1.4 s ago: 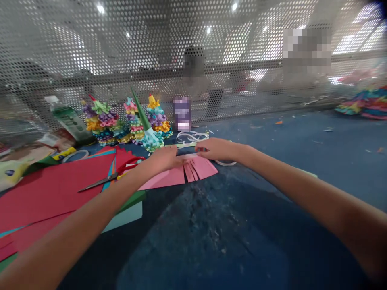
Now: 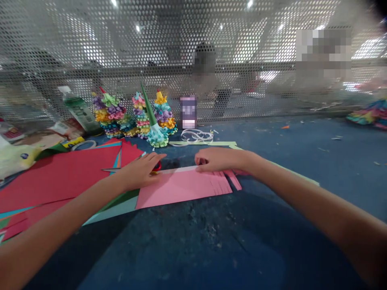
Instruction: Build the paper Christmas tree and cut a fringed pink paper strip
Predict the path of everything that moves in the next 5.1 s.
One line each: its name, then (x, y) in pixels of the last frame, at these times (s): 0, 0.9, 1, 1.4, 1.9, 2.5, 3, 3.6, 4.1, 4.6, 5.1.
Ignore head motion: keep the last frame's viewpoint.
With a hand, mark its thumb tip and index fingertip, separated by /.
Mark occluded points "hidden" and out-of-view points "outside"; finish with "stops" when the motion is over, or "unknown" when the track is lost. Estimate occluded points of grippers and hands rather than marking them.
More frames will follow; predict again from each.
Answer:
fringed pink paper strip: (190, 184) (198, 191) (198, 191) (198, 191) (200, 187) (193, 212) (174, 206) (171, 202) (166, 197) (168, 190) (171, 193)
scissors with red and yellow handles: (121, 170) (197, 192) (211, 198) (300, 125) (275, 141) (251, 157) (219, 158) (207, 156) hidden hidden (231, 179)
left hand: (158, 173)/(166, 155) outside outside (226, 163)/(220, 150) (217, 171)/(204, 160) (213, 164)/(205, 163) (185, 146)/(176, 147) (182, 179)/(183, 180) (172, 181)/(170, 183) (170, 180)/(167, 184) (173, 185)/(166, 191)
right hand: (200, 169)/(200, 167) (228, 260)/(200, 249) (235, 256)/(206, 235) (271, 135)/(273, 141) (265, 141)/(259, 154) (236, 165)/(242, 168) (209, 156)/(203, 172) (194, 172)/(203, 167) unknown

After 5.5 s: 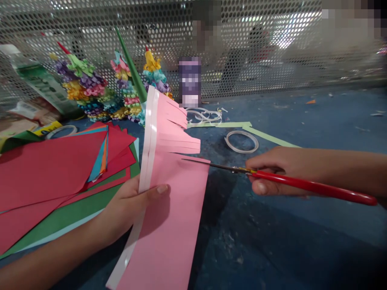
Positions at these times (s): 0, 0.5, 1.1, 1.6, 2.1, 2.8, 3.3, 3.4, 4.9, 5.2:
fringed pink paper strip: (171, 197) (169, 194) (170, 193) (171, 194) (168, 197) (164, 207) (164, 209) (162, 210) (169, 202) (169, 202)
scissors with red and yellow handles: (256, 173) (262, 171) (254, 173) (250, 170) (249, 173) (237, 174) (232, 178) (230, 178) (263, 196) (260, 196)
left hand: (171, 186)/(164, 193) (168, 182)/(164, 185) (168, 184)/(165, 188) (169, 183)/(166, 182) (170, 184)/(167, 183) (169, 191)/(170, 189) (168, 193)/(170, 189) (168, 193)/(172, 186) (172, 187)/(159, 200) (171, 187)/(161, 196)
right hand: (248, 198)/(269, 189) (250, 186)/(267, 187) (245, 195)/(269, 190) (245, 197)/(265, 185) (250, 196)/(260, 187) (237, 198)/(253, 187) (227, 201)/(245, 191) (225, 200)/(244, 192) (260, 224)/(280, 219) unknown

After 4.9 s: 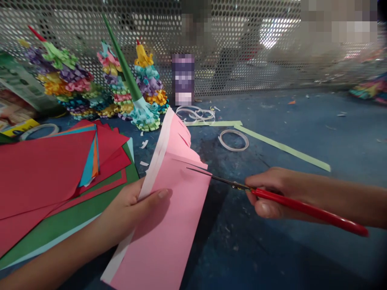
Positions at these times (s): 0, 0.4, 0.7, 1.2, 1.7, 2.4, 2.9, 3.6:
fringed pink paper strip: (171, 203) (171, 203) (170, 203) (169, 203) (167, 202) (167, 205) (168, 207) (167, 211)
scissors with red and yellow handles: (256, 192) (254, 192) (252, 192) (252, 192) (248, 190) (243, 188) (235, 189) (234, 193)
left hand: (174, 189)/(162, 202) (173, 188)/(163, 198) (172, 187)/(163, 196) (172, 188)/(165, 193) (169, 185)/(164, 187) (171, 189)/(168, 189) (173, 190)/(169, 195) (172, 197)/(167, 200)

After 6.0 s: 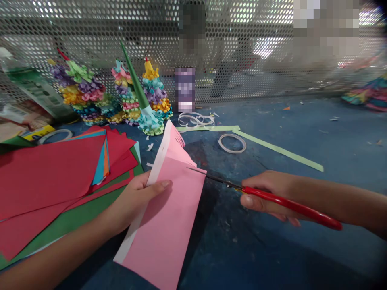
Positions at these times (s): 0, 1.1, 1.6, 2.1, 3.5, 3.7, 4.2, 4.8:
scissors with red and yellow handles: hidden (243, 185) (232, 180) (229, 178) (286, 231) (272, 223) (261, 210) (254, 206)
left hand: (176, 182)/(169, 187) (172, 180)/(168, 179) (171, 181)/(171, 181) (172, 181)/(172, 182) (181, 191)/(179, 192) (182, 193)/(177, 195) (179, 188)/(174, 192) (176, 185)/(172, 192)

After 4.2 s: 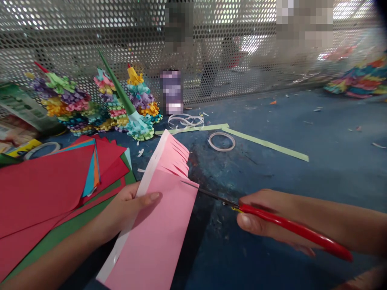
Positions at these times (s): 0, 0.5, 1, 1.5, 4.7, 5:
scissors with red and yellow handles: (244, 208) (240, 204) (229, 198) (222, 195) (241, 212) (240, 211)
right hand: (236, 232)/(267, 230) (231, 226)/(254, 220) (225, 222)/(248, 219) (217, 216)/(242, 214) (238, 236)/(257, 237) (233, 239)/(254, 234)

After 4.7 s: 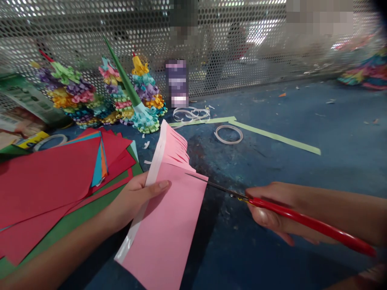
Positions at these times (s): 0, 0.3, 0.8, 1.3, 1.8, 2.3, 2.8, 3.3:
fringed pink paper strip: (169, 205) (169, 204) (167, 203) (165, 204) (164, 204) (163, 204) (155, 184) (152, 177)
scissors with red and yellow handles: (253, 201) (252, 200) (250, 196) (235, 194) (231, 193) (223, 190) (215, 173) (235, 172)
left hand: (174, 182)/(171, 188) (175, 183)/(171, 186) (174, 181)/(172, 183) (174, 183)/(173, 186) (173, 183)/(173, 188) (171, 184)/(170, 188) (164, 179)/(162, 182) (152, 172)/(149, 176)
right hand: (251, 223)/(270, 225) (246, 226)/(266, 223) (238, 222)/(262, 216) (234, 225)/(251, 214) (225, 220)/(243, 210) (213, 216)/(237, 206) (211, 194)/(232, 191) (236, 188)/(249, 181)

